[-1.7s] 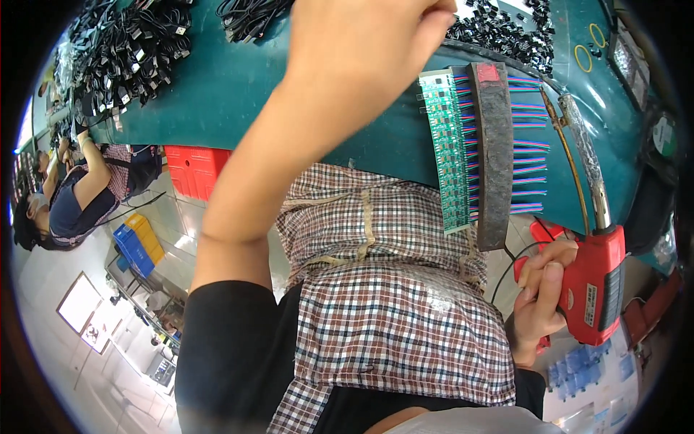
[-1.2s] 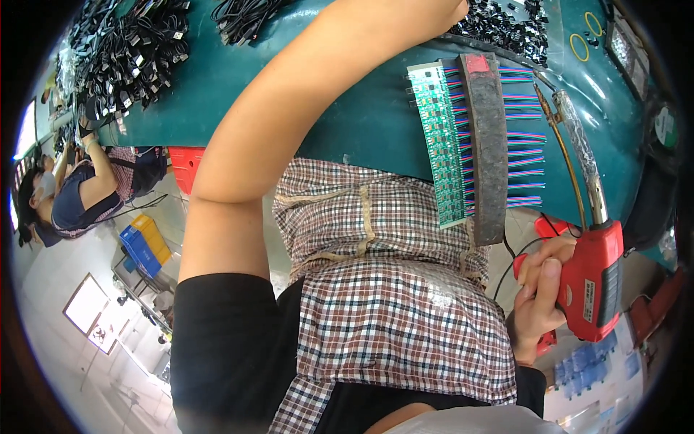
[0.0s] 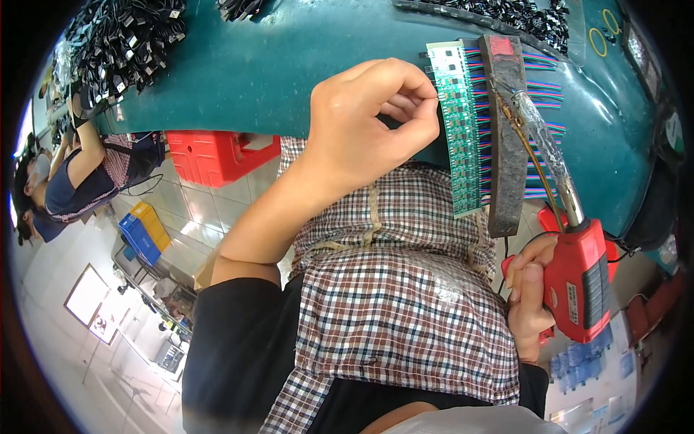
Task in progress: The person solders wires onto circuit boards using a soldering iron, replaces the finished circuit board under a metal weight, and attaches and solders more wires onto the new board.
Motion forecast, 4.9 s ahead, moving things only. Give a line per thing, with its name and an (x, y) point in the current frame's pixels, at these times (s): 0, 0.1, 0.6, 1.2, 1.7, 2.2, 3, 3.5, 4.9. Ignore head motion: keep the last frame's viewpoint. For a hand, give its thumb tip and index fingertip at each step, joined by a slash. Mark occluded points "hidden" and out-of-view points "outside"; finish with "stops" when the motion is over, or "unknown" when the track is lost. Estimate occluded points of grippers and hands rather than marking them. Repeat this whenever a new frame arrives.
red soldering gun: (578, 250) (572, 248) (555, 238) (555, 235) (552, 238) (550, 240) hidden (674, 192) (569, 257)
left hand: (424, 103)/(425, 92) (423, 102)/(426, 91) (424, 102)/(428, 91) (425, 100)/(426, 92) (425, 100)/(426, 93) (425, 102)/(426, 95) (418, 108)/(416, 103) outside (420, 112)/(428, 103)
right hand: (521, 263)/(527, 265) (515, 263)/(524, 259) (505, 259)/(509, 260) (506, 257)/(511, 255) (507, 256)/(511, 260) (505, 261)/(509, 261) (653, 222)/(658, 208) (646, 173)/(650, 165) (508, 273)/(524, 248)

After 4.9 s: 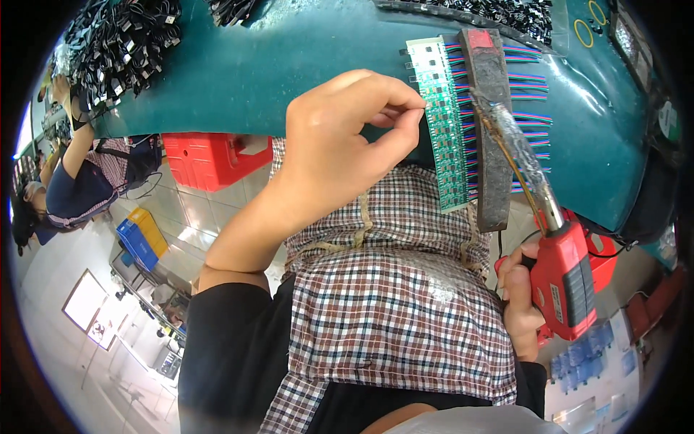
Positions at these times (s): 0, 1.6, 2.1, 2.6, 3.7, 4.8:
red soldering gun: (563, 252) (539, 240) (541, 245) (553, 251) (597, 276) (544, 254)
left hand: (407, 111)/(415, 101) (407, 109)/(411, 100) (409, 109)/(413, 100) (409, 107)/(413, 98) outside (412, 122)/(418, 111)
right hand: (502, 269)/(517, 244) (497, 255)/(499, 254) (487, 265)/(497, 254) (503, 259)/(508, 256) (551, 269)/(545, 272) (500, 266)/(502, 265)

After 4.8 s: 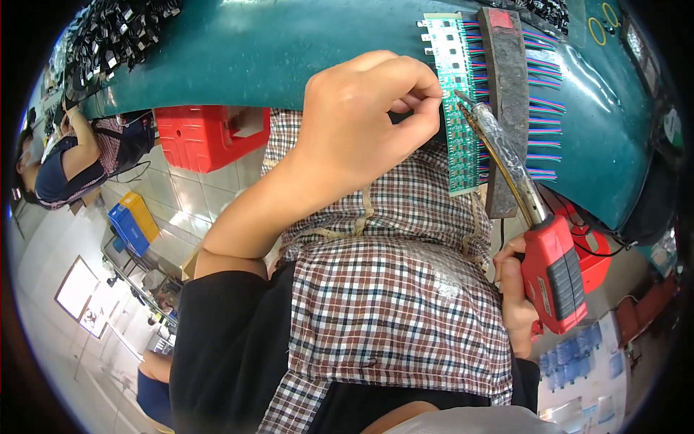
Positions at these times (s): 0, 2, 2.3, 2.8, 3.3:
red soldering gun: (550, 246) (562, 248) (567, 254) (581, 264) (587, 263)
left hand: (422, 99)/(430, 88) (422, 97)/(427, 87) (420, 102)/(423, 93) outside outside
right hand: (504, 256)/(507, 256) (503, 264)/(519, 250) (520, 260)/(526, 251) (531, 261)/(529, 260) (545, 258)/(537, 258)

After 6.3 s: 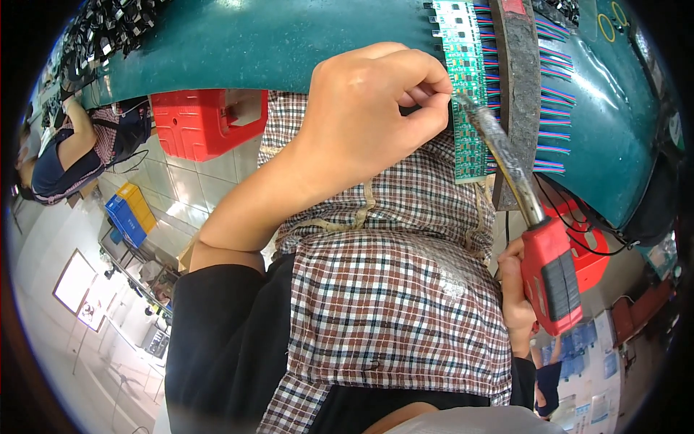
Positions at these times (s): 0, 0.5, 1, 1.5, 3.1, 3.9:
red soldering gun: (547, 248) (570, 260) (579, 270) (585, 263) (545, 252) (541, 252)
left hand: (432, 96)/(438, 87) (430, 94)/(431, 85) outside outside unknown
right hand: (495, 262)/(506, 250) (524, 259)/(528, 262) (530, 265)/(538, 263) (537, 259)/(543, 256) (492, 263)/(504, 250) (488, 264)/(502, 250)

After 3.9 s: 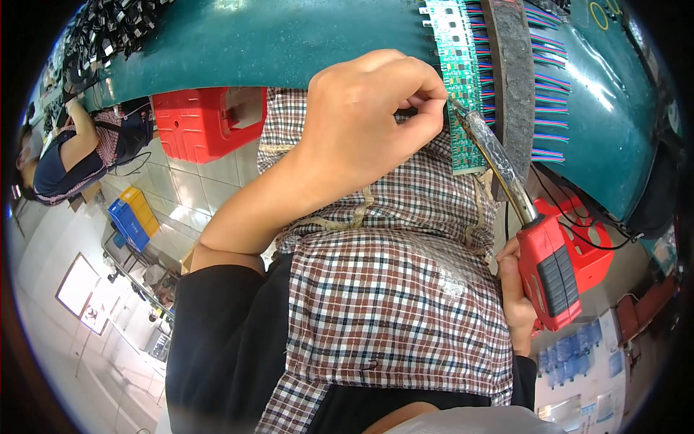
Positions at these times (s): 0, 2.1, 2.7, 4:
red soldering gun: (544, 245) (556, 252) (574, 257) (585, 253)
left hand: (429, 99)/(433, 91) (425, 97)/(430, 91) (421, 98)/(424, 89) (426, 70)/(432, 54)
right hand: (491, 260)/(505, 245) (500, 262)/(511, 249) (528, 253)/(526, 255) (539, 251)/(535, 255)

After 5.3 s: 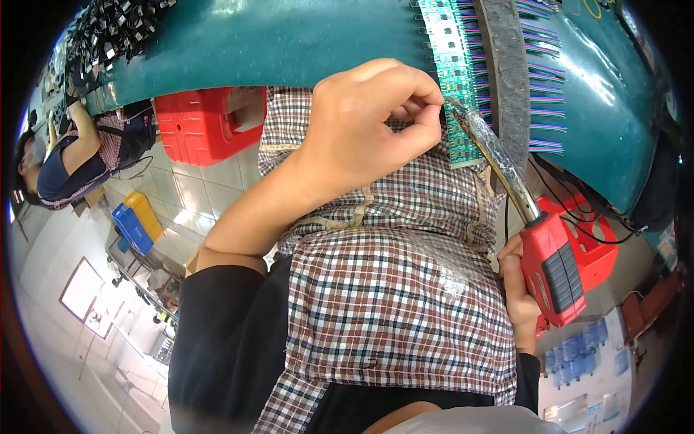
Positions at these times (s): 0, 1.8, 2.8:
red soldering gun: (548, 242) (567, 256) (590, 260)
right hand: (494, 258)/(503, 245) (517, 259)/(521, 261) (545, 255)/(542, 257)

